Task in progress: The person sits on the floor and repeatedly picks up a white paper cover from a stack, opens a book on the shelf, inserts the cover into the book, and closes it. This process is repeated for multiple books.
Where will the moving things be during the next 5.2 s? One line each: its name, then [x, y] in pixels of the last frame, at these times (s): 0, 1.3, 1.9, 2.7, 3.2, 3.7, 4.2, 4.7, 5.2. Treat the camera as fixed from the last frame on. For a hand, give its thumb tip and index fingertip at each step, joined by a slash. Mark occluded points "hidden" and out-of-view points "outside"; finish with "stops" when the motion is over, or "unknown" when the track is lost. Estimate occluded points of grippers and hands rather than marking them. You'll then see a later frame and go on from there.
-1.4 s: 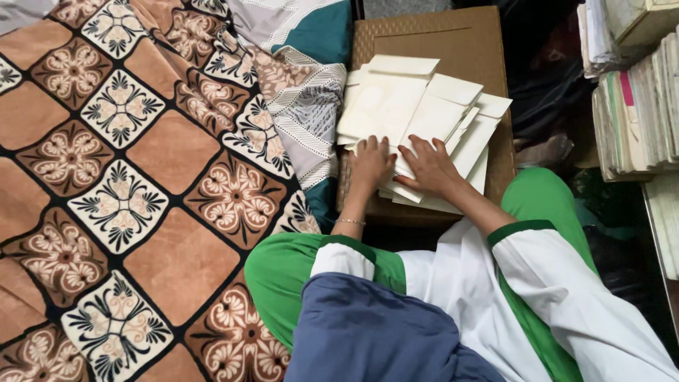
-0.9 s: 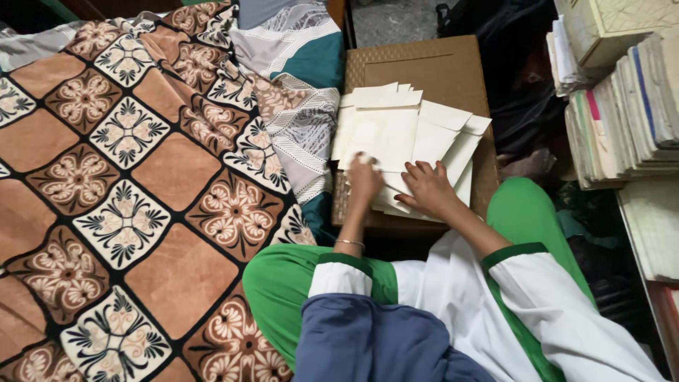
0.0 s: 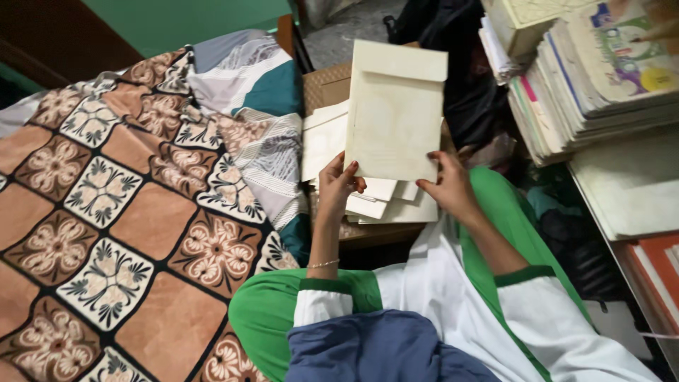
white paper envelope: [396, 111] [670, 190] [670, 180] [675, 174] [677, 165] [657, 181] stops
white paper envelope: [384, 145] [384, 145] [384, 145] [384, 145] [384, 145] [384, 145] [373, 152] [384, 153] [400, 133]
left hand: [355, 163]/[358, 153] [605, 210]/[593, 197] [593, 222]/[608, 186] [585, 223]/[609, 188] [593, 219]/[608, 189] [420, 167]/[409, 140] [356, 189]/[335, 182] [353, 184]/[350, 184] [359, 176]/[359, 164]
right hand: [420, 182]/[431, 156] [614, 215]/[657, 214] [615, 214]/[648, 216] [620, 216]/[646, 214] [621, 205]/[652, 206] [427, 169]/[439, 148] [372, 211]/[377, 183] [392, 201]/[399, 187] [405, 192]/[425, 160]

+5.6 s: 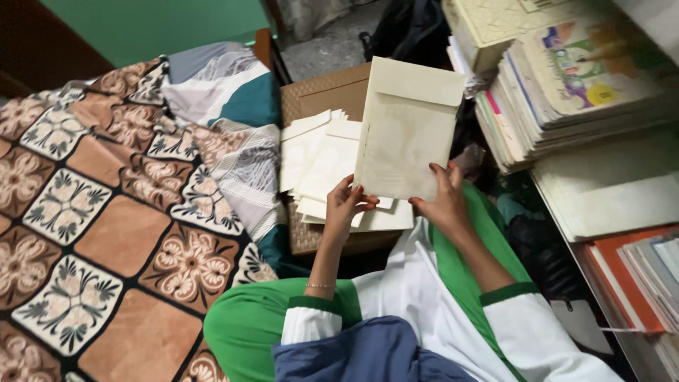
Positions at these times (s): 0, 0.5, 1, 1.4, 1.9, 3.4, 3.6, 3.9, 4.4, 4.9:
white paper envelope: [408, 129] [553, 133] [612, 171] [602, 185] [598, 184] [612, 187] stops
white paper envelope: [331, 164] [331, 164] [331, 164] [331, 164] [331, 164] [331, 164] [331, 164] [331, 164] [344, 162] [347, 164]
left hand: [360, 185]/[362, 174] [470, 178]/[473, 175] [555, 194]/[550, 176] [555, 203]/[547, 197] [563, 216]/[556, 191] [563, 219]/[563, 194] [518, 198]/[519, 171] [356, 191]/[352, 170] [336, 198]/[311, 187] [343, 205]/[306, 185]
right hand: [411, 200]/[434, 164] [501, 203]/[567, 175] [565, 208]/[628, 204] [566, 214]/[620, 212] [574, 220]/[620, 209] [566, 211]/[603, 207] [519, 191]/[547, 175] [392, 183]/[403, 156] [354, 218]/[356, 190] [355, 223]/[360, 194]

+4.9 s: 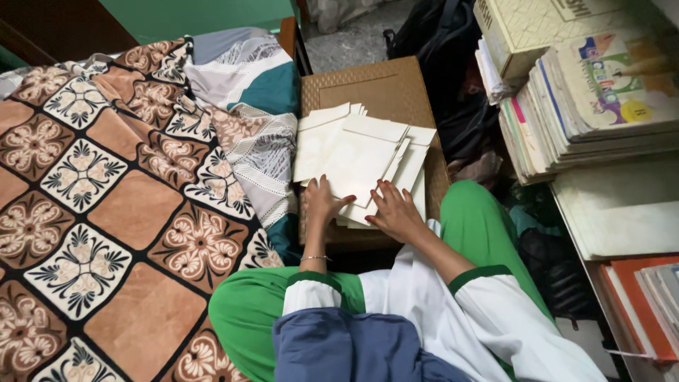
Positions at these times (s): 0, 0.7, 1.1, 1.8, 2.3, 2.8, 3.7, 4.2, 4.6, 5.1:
white paper envelope: [363, 159] [363, 160] [379, 160] [453, 125] [594, 129] [648, 182] [652, 193] [649, 194] [626, 206] [626, 206]
left hand: [355, 199]/[320, 176] [357, 198]/[324, 188] [365, 202]/[348, 188] [407, 185]/[395, 159] [490, 189]/[471, 159] [581, 208]/[561, 171] [588, 235]/[582, 208] [584, 236]/[577, 218] [557, 230]/[559, 215] [365, 194]/[354, 175]
right hand: [367, 219]/[374, 190] [374, 206]/[387, 184] [395, 192]/[414, 177] [450, 201]/[477, 175] [523, 208]/[581, 195] [593, 218]/[643, 224] [590, 233]/[624, 232] [587, 232]/[612, 238] [574, 222]/[583, 211] [384, 194]/[390, 172]

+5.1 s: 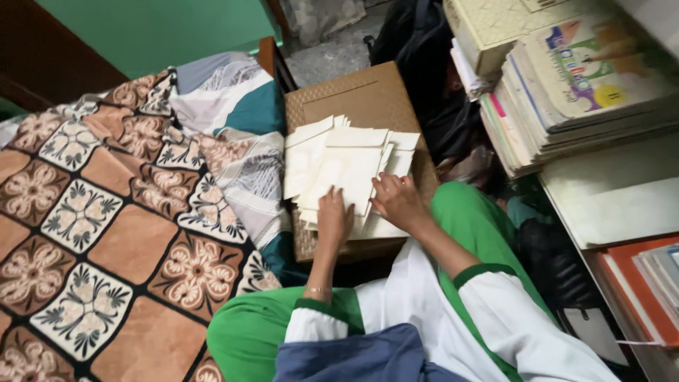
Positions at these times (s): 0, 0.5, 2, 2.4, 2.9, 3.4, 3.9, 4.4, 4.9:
white paper envelope: [345, 172] [348, 169] [441, 141] [530, 154] [624, 194] [621, 187] [620, 186] [622, 185] [620, 179]
left hand: [355, 203]/[342, 185] [342, 203]/[312, 193] [388, 205]/[383, 166] [451, 199]/[449, 186] [561, 220]/[547, 188] [562, 230]/[553, 193] [547, 236]/[571, 208] [539, 244]/[575, 219] [536, 247]/[573, 215]
right hand: [372, 201]/[375, 179] [363, 221]/[363, 196] [450, 214]/[474, 180] [511, 227]/[554, 204] [577, 232]/[621, 240] [572, 231]/[611, 233] [573, 226]/[608, 231] [576, 228]/[599, 230] [576, 222]/[595, 232]

